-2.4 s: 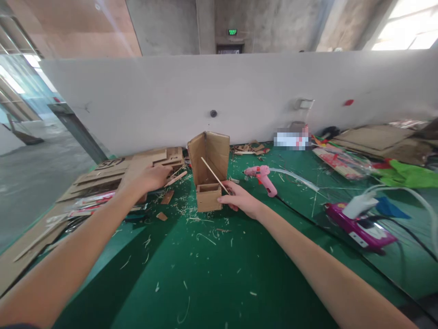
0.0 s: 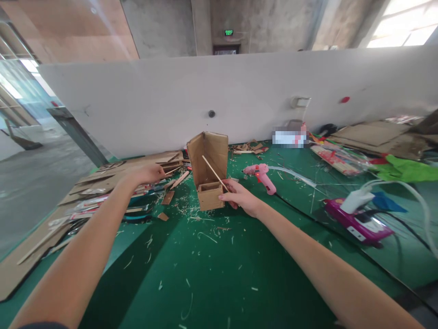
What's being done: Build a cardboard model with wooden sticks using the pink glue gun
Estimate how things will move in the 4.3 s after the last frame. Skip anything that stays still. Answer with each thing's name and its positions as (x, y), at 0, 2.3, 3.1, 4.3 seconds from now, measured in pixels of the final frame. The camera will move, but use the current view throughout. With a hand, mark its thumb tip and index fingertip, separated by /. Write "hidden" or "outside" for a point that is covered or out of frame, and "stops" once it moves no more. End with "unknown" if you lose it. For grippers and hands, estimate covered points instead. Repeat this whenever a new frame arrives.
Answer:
small open cardboard box: (211, 196) (197, 199) stops
thin wooden stick: (216, 174) (236, 163) (214, 158) (204, 174)
thin wooden stick: (168, 172) (182, 163) hidden hidden
left hand: (167, 177)/(161, 183) (177, 177)/(181, 178) (202, 207)/(199, 191) (201, 204)/(199, 189)
right hand: (218, 197)/(219, 187) (222, 168)/(219, 172) (206, 171)/(207, 181) (201, 187)/(206, 197)

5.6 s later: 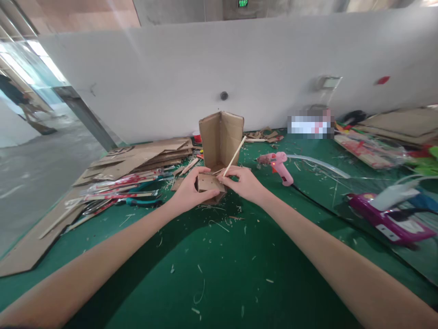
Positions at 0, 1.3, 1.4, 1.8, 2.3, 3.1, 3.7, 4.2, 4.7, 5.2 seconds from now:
small open cardboard box: (209, 186) (202, 185) (201, 185) (206, 193) (203, 179) (222, 168) (223, 167) (215, 176) (207, 187) (206, 189)
thin wooden stick: (231, 162) (204, 213) (203, 212) (220, 191) (215, 162) (233, 159) (238, 153) (227, 157) (216, 166) (211, 166)
thin wooden stick: hidden hidden hidden hidden hidden (219, 198) (218, 198) (175, 144) (169, 137) (174, 140)
left hand: (217, 191)/(210, 171) (206, 161)/(207, 162) (206, 160)/(206, 161) (212, 171)/(208, 176) (199, 156)/(203, 159) (211, 203)/(205, 198) (201, 205)/(214, 202) (180, 150)/(182, 147) (177, 143)/(177, 141) (182, 147)/(183, 143)
right hand: (219, 178)/(218, 182) (216, 163)/(205, 161) (215, 163)/(209, 159) (236, 145)/(235, 147) (209, 181)/(208, 162) (229, 177)/(225, 160) (231, 170)/(231, 151) (223, 181)/(221, 158) (216, 192)/(209, 167) (215, 194)/(208, 173)

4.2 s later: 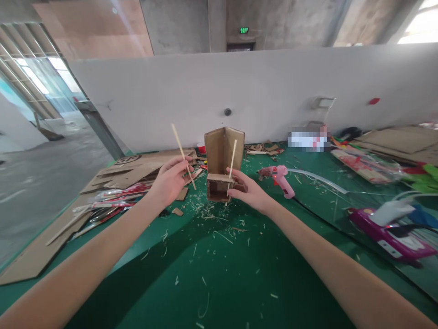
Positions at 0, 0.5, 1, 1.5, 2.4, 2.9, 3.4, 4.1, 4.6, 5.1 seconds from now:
small open cardboard box: (220, 187) (212, 198) (211, 200) (209, 201) (208, 205) (210, 207) (224, 186) (230, 184) (228, 185) (222, 191)
thin wooden stick: (231, 169) (221, 178) (216, 178) (215, 177) (214, 179) (217, 185) (233, 164) (231, 165) (226, 171) (224, 169)
thin wooden stick: (184, 157) (180, 151) (185, 154) (184, 154) (192, 166) (192, 171) (188, 169) (183, 167) (182, 170) (202, 169)
left hand: (189, 163)/(190, 160) (187, 157)/(187, 155) (192, 160)/(192, 157) (192, 160)/(192, 159) (194, 166)/(196, 162) (196, 170)/(194, 162) (176, 157)/(179, 151) (185, 172)/(197, 170) (186, 177)/(202, 175) (196, 182)/(215, 180)
right hand: (228, 192)/(225, 170) (221, 203)/(214, 179) (220, 204)/(213, 184) (218, 207)/(212, 188) (216, 203)/(212, 187) (218, 206)/(212, 191) (232, 187)/(225, 172) (244, 190)/(233, 176) (234, 192)/(228, 179) (225, 190)/(224, 178)

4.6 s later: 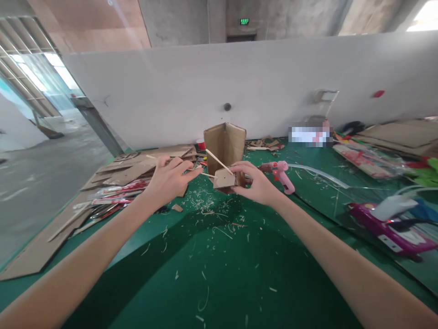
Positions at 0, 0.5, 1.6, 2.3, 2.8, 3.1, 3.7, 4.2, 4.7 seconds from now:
small open cardboard box: (227, 181) (221, 187) (216, 186) (212, 193) (210, 196) (209, 197) (213, 193) (216, 196) (218, 193)
thin wooden stick: (225, 167) (224, 165) (221, 164) (219, 171) (219, 177) (217, 179) (221, 174) (226, 178) (227, 185)
thin wooden stick: (181, 166) (201, 165) (192, 153) (198, 168) (200, 178) (197, 182) (204, 191) (207, 192) (208, 190)
left hand: (186, 173)/(201, 171) (195, 178)/(214, 176) (203, 170)/(204, 171) (202, 173)/(200, 151) (203, 179)/(206, 180) (198, 164)/(201, 164) (206, 171)/(208, 171) (214, 199)/(205, 157) (214, 192)/(205, 154)
right hand: (234, 188)/(228, 174) (225, 186)/(224, 174) (223, 192)/(221, 175) (219, 186)/(215, 178) (218, 186)/(216, 181) (216, 186)/(212, 182) (227, 174)/(217, 177) (225, 178)/(225, 173) (227, 173)/(225, 154)

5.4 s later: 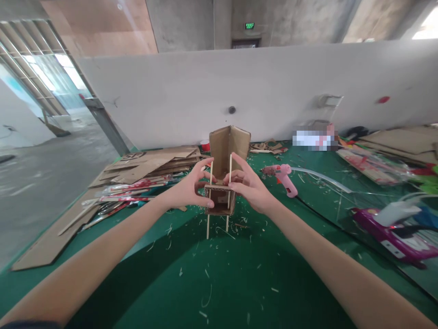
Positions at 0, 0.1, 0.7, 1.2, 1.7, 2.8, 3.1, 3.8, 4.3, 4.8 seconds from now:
small open cardboard box: (220, 199) (221, 198) (221, 194) (221, 193) (218, 206) (238, 158) (236, 159) (230, 165) stops
thin wooden stick: (229, 194) (230, 195) (230, 197) (230, 203) (229, 205) (248, 153) (245, 155) (238, 159) stops
thin wooden stick: (209, 199) (210, 200) (210, 202) (210, 204) (208, 204) (231, 153) (230, 156) (222, 159) stops
tall folded cardboard structure: (229, 153) (229, 153) (229, 153) (229, 153) (229, 153) (236, 159) (233, 159) (227, 161) stops
left hand: (214, 205)/(214, 161) (214, 204)/(215, 162) (215, 199)/(214, 165) (213, 199)/(213, 164) (210, 220)/(217, 162) (224, 154)/(221, 131) (226, 162)/(227, 135) (222, 170)/(213, 136) (223, 161)/(228, 132) (223, 162)/(234, 136)
right hand: (229, 184)/(231, 154) (230, 183)/(231, 157) (233, 179)/(235, 160) (233, 177)/(233, 166) (230, 201)/(229, 166) (244, 158)/(254, 125) (242, 161)/(251, 129) (240, 163)/(240, 134) (240, 164)/(244, 134) (240, 164)/(245, 134)

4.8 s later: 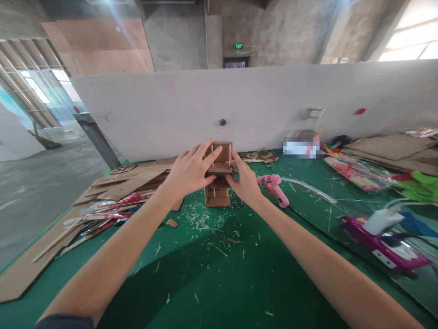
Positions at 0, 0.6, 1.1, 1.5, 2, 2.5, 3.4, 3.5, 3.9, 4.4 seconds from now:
left hand: (213, 175)/(223, 150) (213, 175)/(224, 149) (214, 174)/(222, 151) (214, 174)/(217, 161) (214, 174)/(213, 173) stops
right hand: (231, 176)/(234, 147) (231, 175)/(232, 144) (230, 175)/(229, 142) (231, 175)/(229, 143) (230, 175)/(227, 145) (229, 176)/(226, 143) (233, 174)/(237, 150) (243, 180)/(240, 170) (244, 203)/(238, 206) (237, 204)/(231, 207)

